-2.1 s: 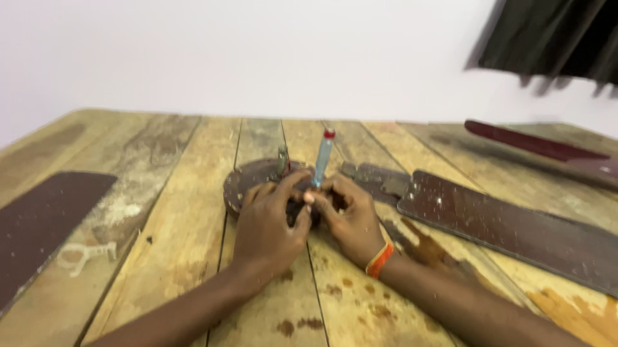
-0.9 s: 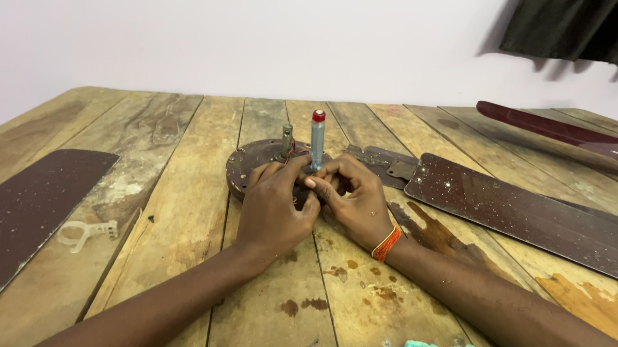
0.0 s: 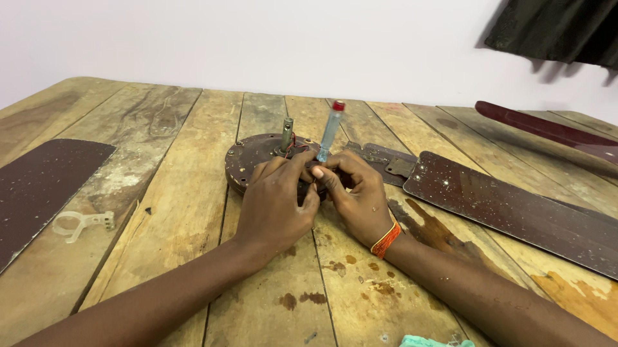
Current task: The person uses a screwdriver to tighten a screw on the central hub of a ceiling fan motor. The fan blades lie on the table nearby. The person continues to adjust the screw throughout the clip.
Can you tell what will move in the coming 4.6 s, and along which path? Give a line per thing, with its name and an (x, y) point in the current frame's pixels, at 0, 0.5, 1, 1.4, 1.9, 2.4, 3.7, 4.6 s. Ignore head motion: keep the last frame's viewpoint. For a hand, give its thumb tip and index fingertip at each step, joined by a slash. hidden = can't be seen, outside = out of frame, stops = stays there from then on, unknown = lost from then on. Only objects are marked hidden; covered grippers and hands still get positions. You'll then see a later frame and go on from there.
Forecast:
clear blue tester screwdriver with red cap: (326, 143) (326, 142) (330, 144) (330, 142) (330, 146) (331, 145) (341, 145) (340, 145)
left hand: (313, 190)/(310, 151) (310, 191)/(308, 155) (315, 188)/(312, 155) (312, 192)/(311, 156) (301, 202)/(312, 154) (313, 211)/(310, 149) (310, 211)/(305, 158) (289, 217)/(305, 160)
right hand: (316, 173)/(315, 172) (315, 172)/(320, 174) (316, 170)/(320, 173) (316, 171)/(321, 176) (316, 174)/(320, 177) (315, 170)/(321, 174) (317, 169)/(330, 178) (316, 169)/(329, 178)

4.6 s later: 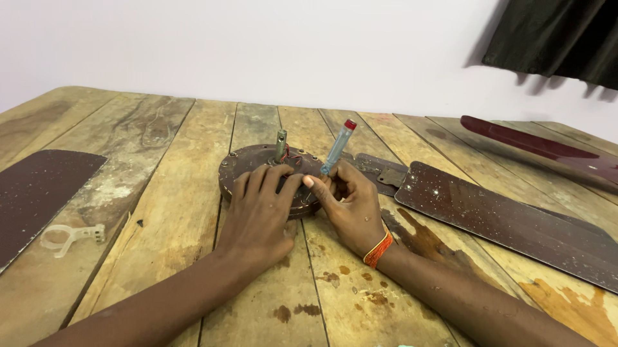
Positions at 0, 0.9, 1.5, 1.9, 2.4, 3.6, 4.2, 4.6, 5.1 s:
left hand: (282, 230)/(297, 172) (279, 223)/(304, 184) (284, 229)/(304, 179) (280, 225)/(306, 173) (278, 217)/(305, 177) (281, 219)/(306, 178) (274, 214)/(305, 173) (275, 217)/(306, 174) (282, 219)/(307, 177)
right hand: (309, 182)/(322, 190) (307, 184)/(318, 190) (307, 184)/(319, 189) (310, 181)/(318, 183) (310, 181)/(316, 184) (314, 177)/(315, 181) stops

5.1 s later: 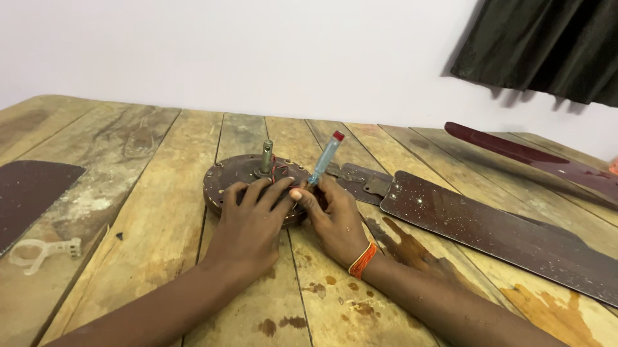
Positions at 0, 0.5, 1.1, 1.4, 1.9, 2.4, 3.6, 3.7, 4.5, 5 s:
clear blue tester screwdriver with red cap: (321, 168) (320, 167) (321, 169) (322, 169) (322, 172) (326, 178) (312, 163) (310, 166) (308, 168) (297, 173)
left hand: (266, 235)/(291, 193) (271, 232)/(290, 195) (274, 233)/(293, 195) (266, 239)/(292, 194) (266, 248)/(290, 195) (272, 252)/(291, 199) (257, 250)/(273, 209) (255, 254)/(272, 210) (268, 267)/(279, 216) (269, 266)/(280, 215)
right hand: (293, 195)/(298, 195) (293, 197)/(298, 196) (294, 196)/(300, 193) (294, 195)/(302, 194) (293, 196)/(301, 196) (296, 201)/(302, 200) (294, 200)/(287, 194) (294, 201)/(287, 195) (287, 204)/(282, 198) (286, 206)/(291, 203)

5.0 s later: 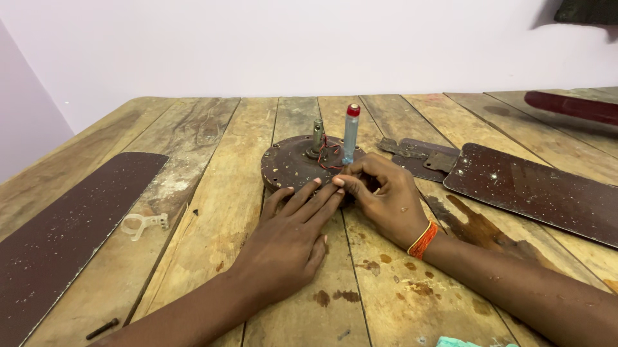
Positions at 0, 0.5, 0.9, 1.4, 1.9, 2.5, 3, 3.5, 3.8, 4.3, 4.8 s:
clear blue tester screwdriver with red cap: (349, 147) (344, 143) (331, 146) (337, 145) (351, 143) (344, 142) (339, 143) (346, 142) (350, 141) (357, 141) (356, 142)
right hand: (339, 180)/(344, 177) (338, 179)/(342, 180) (340, 178)/(336, 169) (336, 178)/(338, 175) (345, 177)/(339, 172) (341, 179)/(345, 177) (343, 180)/(341, 173) stops

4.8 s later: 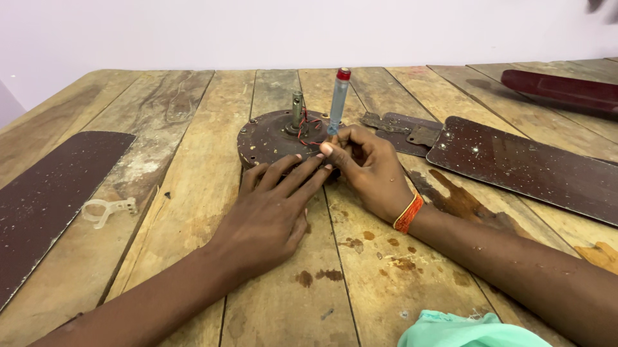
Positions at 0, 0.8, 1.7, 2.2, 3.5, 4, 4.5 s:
clear blue tester screwdriver with red cap: (336, 114) (348, 123) (350, 123) (345, 123) (305, 129) (314, 135) (325, 119)
left hand: (305, 218)/(321, 164) (302, 217)/(320, 162) (304, 214)/(321, 166) (305, 211)/(316, 169) (315, 180)/(330, 125) (316, 187)/(333, 131) (319, 186)/(330, 131)
right hand: (325, 150)/(331, 155) (324, 152)/(323, 151) (323, 155)/(327, 155) (319, 155)/(337, 156) (325, 162)/(314, 151) (324, 161)/(321, 160) (329, 157)/(319, 154)

